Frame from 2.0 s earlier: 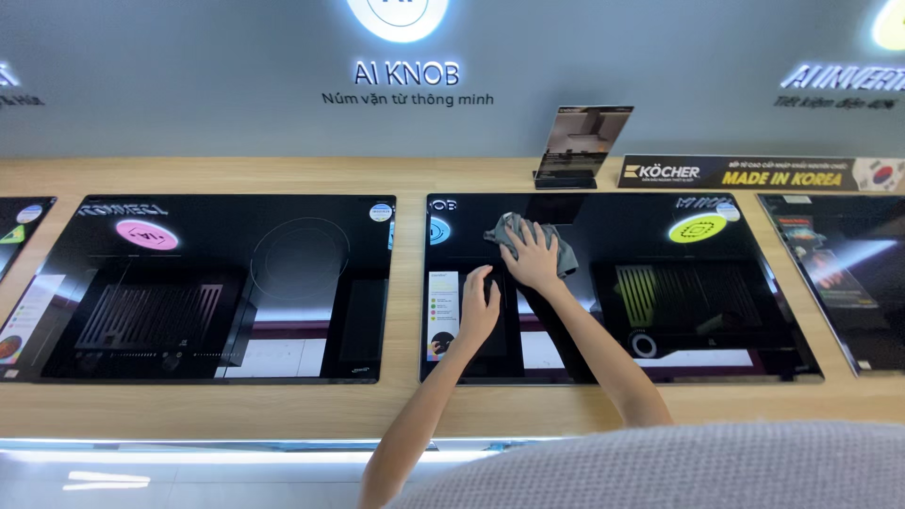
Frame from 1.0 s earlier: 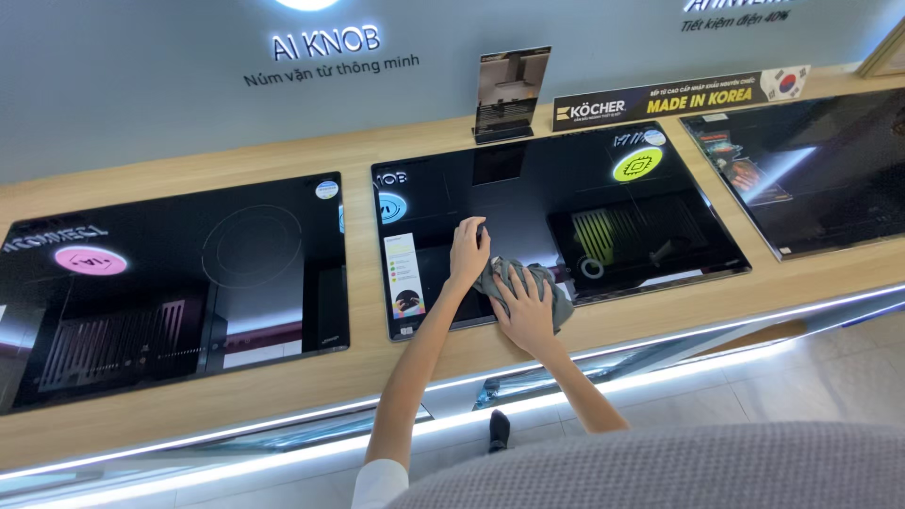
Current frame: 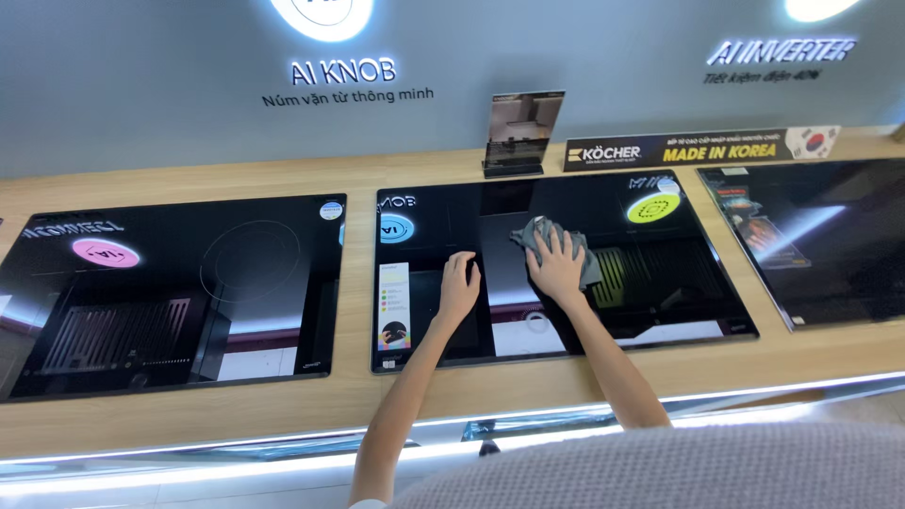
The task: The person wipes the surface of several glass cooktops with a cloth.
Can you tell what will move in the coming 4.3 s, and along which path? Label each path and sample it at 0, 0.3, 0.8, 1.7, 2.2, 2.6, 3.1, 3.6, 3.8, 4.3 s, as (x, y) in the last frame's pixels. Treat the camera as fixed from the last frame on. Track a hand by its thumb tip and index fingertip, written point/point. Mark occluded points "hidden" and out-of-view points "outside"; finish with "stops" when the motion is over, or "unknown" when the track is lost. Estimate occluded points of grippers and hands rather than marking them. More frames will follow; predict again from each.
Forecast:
grey cleaning cloth: (556, 252) (543, 338) (543, 204) (578, 259) (576, 290) (563, 195) (576, 227) (610, 325) (603, 283) (575, 183)
left hand: (477, 266)/(474, 254) (480, 268)/(479, 258) (484, 262)/(483, 252) (483, 255)/(482, 248) (517, 250)/(517, 243) (526, 249)/(525, 240) (529, 252)/(528, 242) (554, 252)/(554, 241) (552, 249)/(551, 239) (550, 247)/(547, 237)
right hand: (529, 253)/(536, 231) (511, 344)/(514, 317) (514, 201)/(521, 182) (549, 263)/(556, 242) (540, 294)/(544, 271) (537, 195)/(543, 175) (549, 229)/(555, 209) (577, 332)/(580, 306) (571, 286)/(573, 262) (550, 181)/(556, 162)

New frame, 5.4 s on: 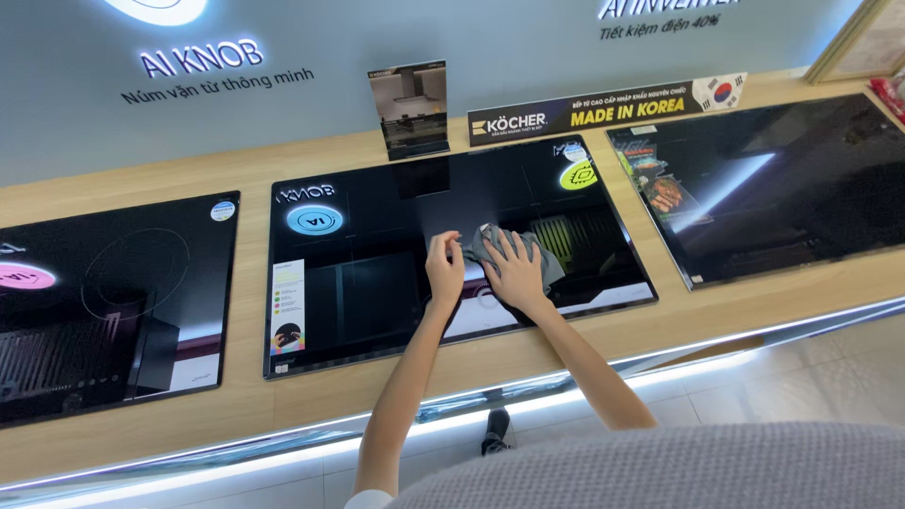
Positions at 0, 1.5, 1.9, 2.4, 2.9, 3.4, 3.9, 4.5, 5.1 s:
grey cleaning cloth: (515, 259) (558, 292) (534, 167) (544, 191) (591, 291) (581, 247) (550, 151) (581, 179) (626, 276)
left hand: (455, 241)/(456, 234) (502, 245)/(504, 234) (504, 242)/(505, 227) (507, 248)/(508, 238) (540, 255)/(541, 240) (542, 249)/(543, 229) (545, 245)/(543, 224) (545, 245)/(543, 230) (544, 249)/(542, 236)
right hand: (486, 266)/(486, 242) (525, 296)/(530, 270) (508, 169)/(512, 147) (519, 197)/(523, 174) (561, 298)/(564, 271) (550, 252)/(552, 227) (525, 153)/(529, 133) (556, 177)/(565, 157) (596, 276)/(607, 252)

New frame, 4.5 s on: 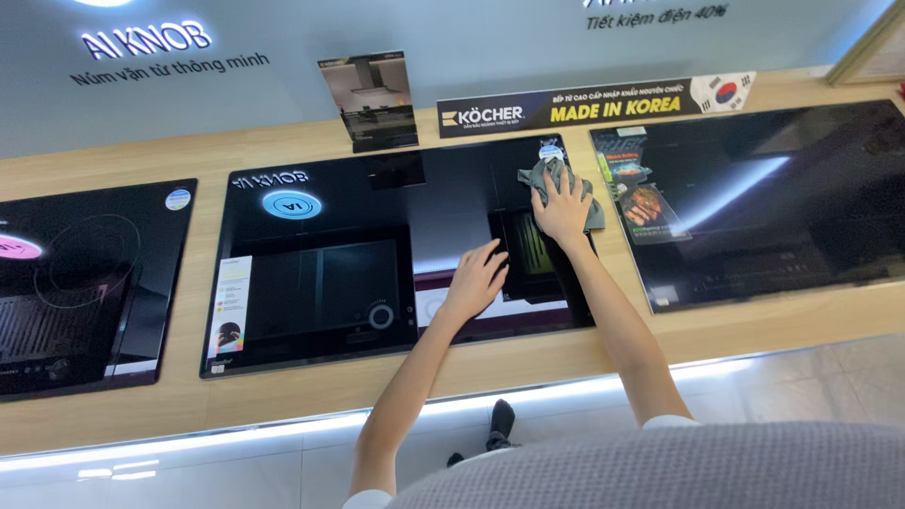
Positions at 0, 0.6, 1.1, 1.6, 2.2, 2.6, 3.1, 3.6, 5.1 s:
grey cleaning cloth: (561, 197) (592, 314) (585, 301) (559, 180) (559, 192) (587, 276) (603, 335) (572, 220) (571, 334)
right hand: (534, 193)/(546, 170) (559, 311)/(573, 285) (551, 298)/(559, 271) (530, 181)/(537, 157) (531, 192)/(540, 167) (555, 275)/(564, 249) (569, 331)/(581, 303) (541, 217)/(551, 192) (535, 339)/(544, 309)

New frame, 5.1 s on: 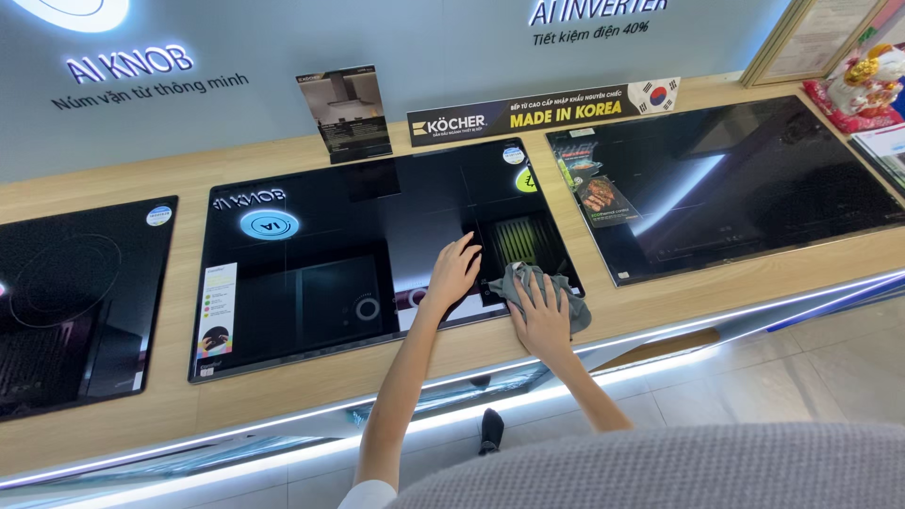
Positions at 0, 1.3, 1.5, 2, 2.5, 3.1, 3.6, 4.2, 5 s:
grey cleaning cloth: (542, 298) (491, 188) (497, 229) (517, 313) (484, 209) (461, 169) (488, 291) (485, 283) (441, 164)
left hand: (479, 259)/(479, 247) (462, 240)/(461, 228) (447, 236)/(447, 225) (454, 242)/(454, 231) (446, 233)/(444, 223) (448, 234)/(448, 223) (413, 267)/(405, 254) (420, 282)/(407, 267) (417, 274)/(407, 256)
right hand: (511, 307)/(516, 279) (464, 192)/(468, 169) (469, 237)/(471, 212) (488, 323)/(488, 297) (457, 215)/(457, 192) (434, 171)/(437, 152) (460, 302)/(462, 276) (453, 284)/(457, 260) (413, 164)/(418, 145)

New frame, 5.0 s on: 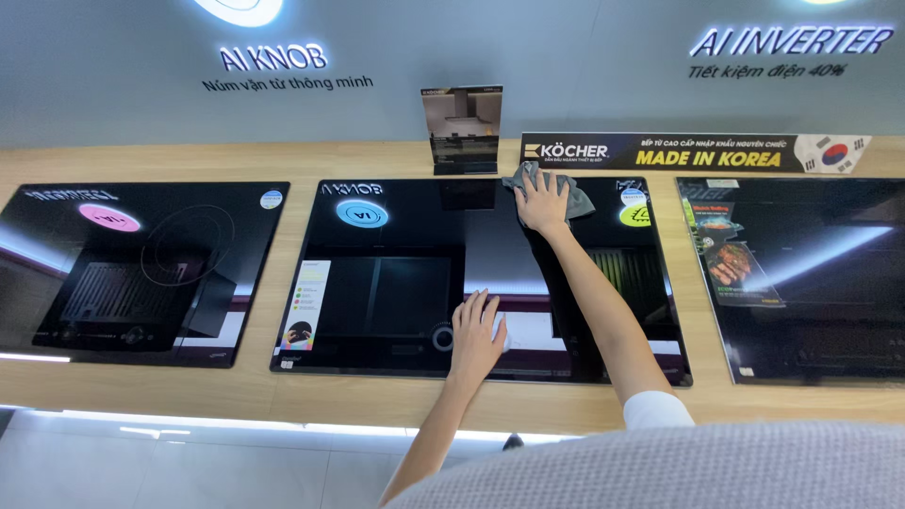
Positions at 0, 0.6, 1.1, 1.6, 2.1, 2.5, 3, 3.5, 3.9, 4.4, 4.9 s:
grey cleaning cloth: (547, 195) (542, 321) (541, 380) (519, 242) (506, 204) (502, 304) (501, 379) (484, 244) (473, 188) (447, 268) (405, 359)
left hand: (502, 320)/(495, 299) (472, 312)/(469, 298) (453, 302)/(447, 285) (455, 306)/(449, 289) (450, 299)/(447, 284) (437, 284)/(439, 276) (437, 295)/(439, 285) (440, 291)/(439, 282) (441, 286)/(439, 276) (366, 266)/(366, 260) (302, 324)/(296, 309)
right hand: (517, 191)/(526, 170) (506, 323)/(514, 296) (503, 376)/(511, 348) (485, 243)/(490, 218) (474, 205)/(479, 182) (468, 311)/(472, 285) (464, 383)/(468, 355) (453, 248)/(455, 225) (443, 190)/(447, 167) (415, 278)/(415, 253) (370, 375)/(367, 345)

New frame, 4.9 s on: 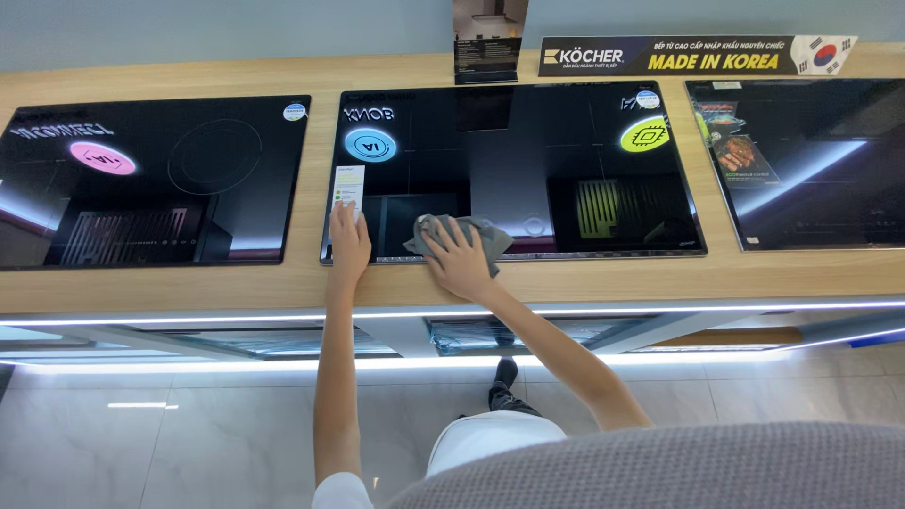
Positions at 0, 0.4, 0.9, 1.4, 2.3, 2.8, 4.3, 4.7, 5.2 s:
grey cleaning cloth: (460, 243) (396, 222) (590, 217) (704, 240) (761, 185) (699, 98) (759, 177) (716, 101) (715, 115)
left hand: (361, 215)/(353, 202) (343, 224)/(334, 209) (354, 225)/(350, 217) (644, 229)/(637, 200) (702, 169)/(687, 148) (716, 162)/(713, 142) (728, 158)/(731, 143) (736, 160)/(738, 140) (706, 152)/(707, 141)
right hand: (428, 259)/(424, 232) (364, 238)/(358, 213) (556, 218)/(567, 196) (674, 236)/(685, 219) (724, 188)/(729, 165) (673, 99)/(679, 77) (722, 175)/(726, 155) (687, 98)/(692, 79) (685, 119)/(683, 101)

